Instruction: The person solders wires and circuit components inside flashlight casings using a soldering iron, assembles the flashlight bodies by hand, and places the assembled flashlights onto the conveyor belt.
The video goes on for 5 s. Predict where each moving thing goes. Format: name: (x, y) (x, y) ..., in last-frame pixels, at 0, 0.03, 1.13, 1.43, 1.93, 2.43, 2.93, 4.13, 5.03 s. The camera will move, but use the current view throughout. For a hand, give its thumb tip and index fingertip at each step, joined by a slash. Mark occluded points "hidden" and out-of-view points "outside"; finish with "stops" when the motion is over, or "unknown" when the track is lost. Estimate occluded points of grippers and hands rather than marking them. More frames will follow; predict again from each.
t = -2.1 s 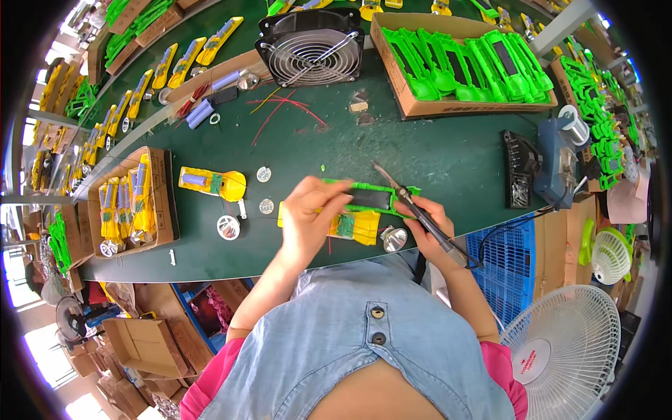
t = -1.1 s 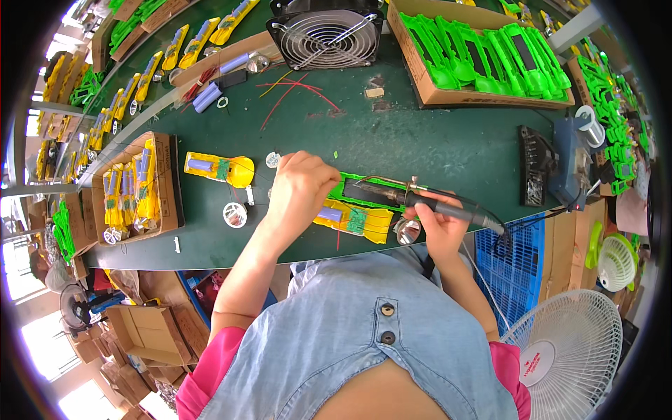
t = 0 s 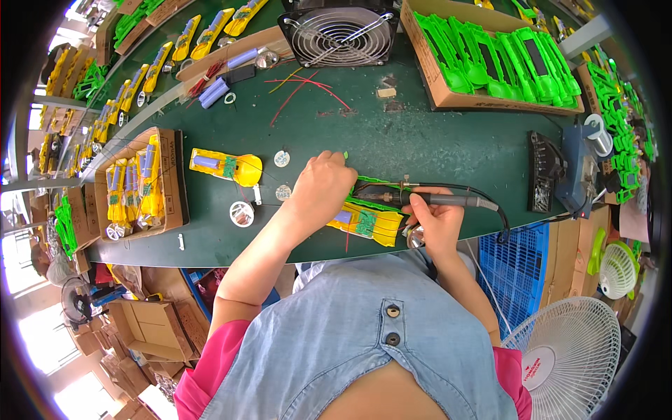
soldering iron: (430, 198) (430, 197) (454, 208) (449, 204) (446, 203) (461, 203) (456, 200) (424, 197) (448, 236)
green flashlight casing half: (373, 193) (372, 192) (384, 193) (380, 194) (368, 189) (365, 188) (363, 189) (367, 172) (369, 166)
yellow flashlight body with battery: (352, 220) (352, 220) (352, 220) (352, 220) (352, 220) (352, 220) (352, 220) (356, 202) (357, 200)
left hand: (344, 185)/(345, 185) (344, 184)/(344, 184) (365, 187)/(363, 183) (378, 218)/(383, 211) (379, 206)/(383, 199) (370, 192)/(374, 194) (370, 193)/(372, 192) (362, 225)/(370, 217) (364, 211)/(361, 207)
right hand: (413, 197)/(417, 191) (414, 197)/(418, 190) (434, 217)/(439, 193) (430, 219)/(439, 191) (426, 217)/(429, 194) (450, 202)/(457, 191) (442, 201)/(448, 192) (403, 225)/(418, 174) (435, 234)/(446, 224)

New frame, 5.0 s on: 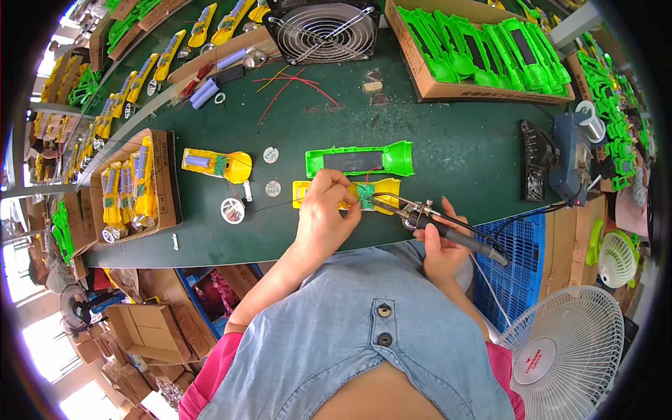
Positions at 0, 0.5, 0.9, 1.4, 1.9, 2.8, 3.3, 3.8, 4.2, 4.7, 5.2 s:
soldering iron: (441, 228) (440, 227) (448, 230) (449, 232) (444, 233) (443, 235) (440, 233) (461, 226) (492, 207) (540, 144) (532, 75)
green flashlight casing half: (359, 161) (359, 161) (359, 161) (359, 161) (359, 161) (359, 161) (359, 161) (359, 161) (347, 156) (334, 157) outside
yellow flashlight body with battery: (348, 195) (348, 195) (348, 195) (348, 195) (348, 195) (348, 195) (348, 195) (348, 195) (348, 195) (351, 180) outside
left hand: (354, 204)/(352, 201) (356, 203)/(353, 199) (356, 202)/(352, 199) (334, 213)/(321, 219) (325, 204)/(332, 191) (351, 217)/(359, 201) (347, 218)/(363, 201) (353, 218)/(361, 203) (303, 152)/(310, 138) (307, 192)/(286, 168) outside
right hand: (427, 226)/(438, 216) (424, 227)/(435, 212) (432, 227)/(444, 214) (434, 228)/(445, 216) (429, 231)/(439, 219) (428, 232)/(438, 220) (424, 233)/(435, 220) (450, 223)/(460, 209) (485, 208)/(496, 195) (531, 134)/(536, 125) (523, 91)/(537, 62)

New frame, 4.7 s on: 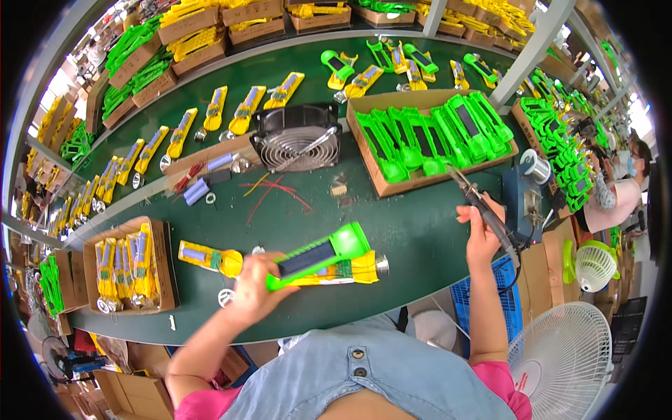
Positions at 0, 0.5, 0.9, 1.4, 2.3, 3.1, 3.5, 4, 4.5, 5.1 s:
soldering iron: (487, 214) (480, 149) (475, 147) (488, 134) (409, 275) (403, 290) (393, 268) (390, 268) (419, 282) (420, 274)
green flashlight casing half: (315, 255) (247, 72) (253, 86) stops
yellow flashlight body with battery: (330, 273) (257, 76) (266, 82) stops
green flashlight casing half: (462, 126) (461, 132) (459, 127) (472, 127) (374, 250) (351, 273) (342, 272) (342, 273) (351, 271) (355, 277)
yellow flashlight body with battery: (284, 91) (284, 91) (284, 91) (203, 108) (323, 295) stops
left hand: (294, 283)/(277, 265) (255, 92)/(237, 86) (280, 103)/(271, 100) (221, 86)/(209, 63) (343, 289)/(344, 274) (317, 269)/(317, 267) (317, 265)/(316, 266) (313, 268)/(315, 267) (313, 266)/(315, 265) (322, 277)/(323, 266)
right hand: (478, 208)/(482, 199) (473, 166)/(483, 137) (469, 164)/(473, 132) (478, 150)/(482, 125) (405, 274)/(403, 260) (385, 288)/(390, 280) (381, 269)/(383, 263) (377, 270)/(379, 264) (402, 278)/(407, 266) (403, 287)/(404, 264)

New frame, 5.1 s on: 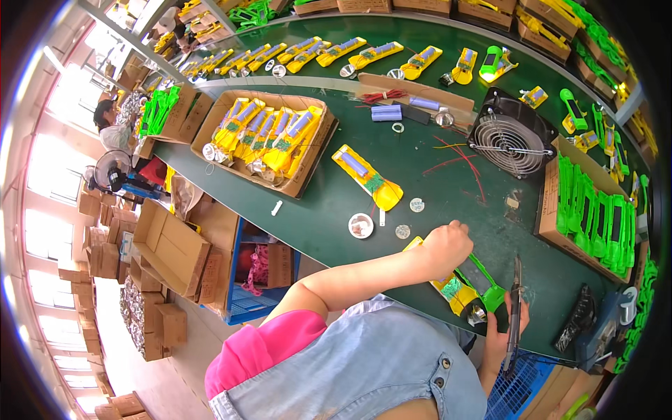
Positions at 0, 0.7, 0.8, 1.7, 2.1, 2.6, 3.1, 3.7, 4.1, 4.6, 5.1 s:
soldering iron: (514, 315) (513, 312) (513, 312) (520, 317) (519, 300) (516, 297) (520, 323) (523, 299) (518, 293) (519, 325) (480, 297)
green flashlight casing half: (478, 278) (474, 272) (474, 273) (459, 258) stops
left hand: (446, 259)/(453, 250) (458, 296)/(461, 290) (457, 296)/(461, 291) (464, 266)/(468, 265) (462, 262)/(463, 264) stops
right hand: (494, 315)/(511, 297) (492, 313)/(510, 295) (492, 314)/(510, 295) (501, 307)/(514, 298) (509, 297)/(516, 292) (505, 293)/(511, 288) (509, 313)/(519, 306) (514, 295)/(520, 290) (506, 291)/(512, 285) (502, 314)/(516, 305) (451, 306)/(492, 278)

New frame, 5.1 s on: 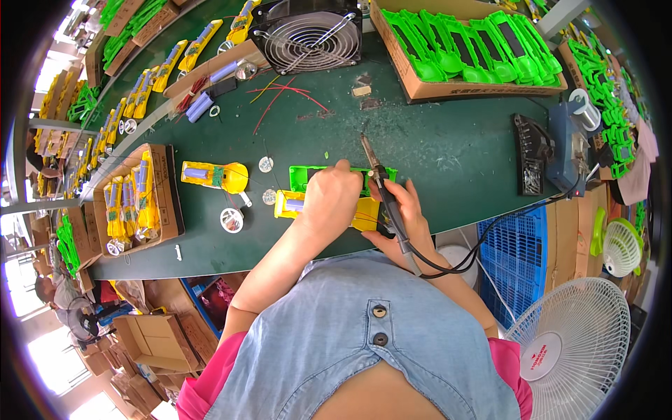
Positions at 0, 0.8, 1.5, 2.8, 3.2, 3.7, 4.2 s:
soldering iron: (392, 208) (406, 185) (436, 220) (443, 224) stops
green flashlight casing half: (343, 182) (350, 161) stops
yellow flashlight body with battery: (328, 209) (342, 191) stops
left hand: (351, 186)/(354, 186) (359, 202)/(360, 196) (349, 197)/(347, 195) (349, 193)/(347, 189) (351, 200)/(344, 195) (328, 211)/(339, 194) (345, 214)/(354, 197)
right hand: (370, 234)/(388, 182) (387, 204)/(396, 163) (422, 220)/(436, 206) (431, 222)/(441, 208) (428, 225)/(438, 211) stops

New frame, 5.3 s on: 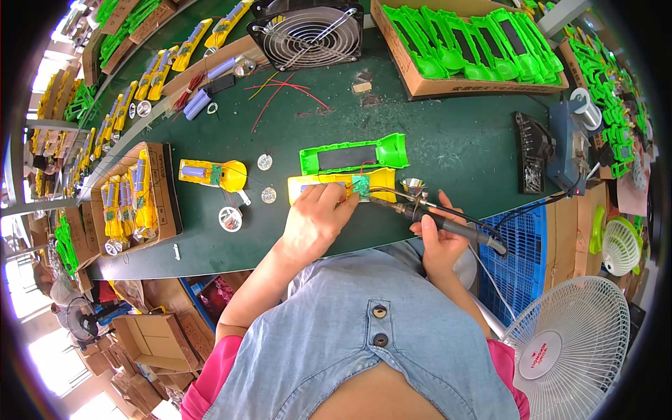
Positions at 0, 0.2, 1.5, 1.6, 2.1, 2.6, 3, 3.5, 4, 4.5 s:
soldering iron: (439, 222) (443, 224) (530, 147) (534, 141) (506, 102) (440, 72) (458, 82) (513, 130) (451, 193) (426, 186)
green flashlight casing half: (353, 155) (353, 155) (277, 130) (191, 83) outside outside outside outside outside hidden
yellow flashlight body with battery: (341, 187) (341, 187) (280, 167) (191, 118) outside outside outside outside outside hidden
green flashlight casing half: hidden hidden (414, 43) (414, 43) (414, 43) (406, 35) (416, 41) (422, 60) (388, 159) (360, 180)
yellow flashlight body with battery: hidden hidden outside outside outside outside (305, 62) (332, 201) (338, 211) (338, 211)
left hand: (346, 210)/(356, 195) (346, 211)/(356, 196) (231, 164)/(222, 127) (149, 99)/(156, 60) outside outside (258, 80)/(275, 47) (331, 213)/(324, 165) (396, 205)/(400, 193) (320, 182)/(322, 181)
right hand: (424, 221)/(435, 208) (427, 222)/(438, 209) (522, 146)/(531, 136) (524, 137)/(533, 128) (490, 98)/(505, 83) (422, 82)/(438, 38) (443, 71)/(436, 35) (478, 122)/(483, 88) (439, 186)/(440, 168) (418, 188)/(420, 175)

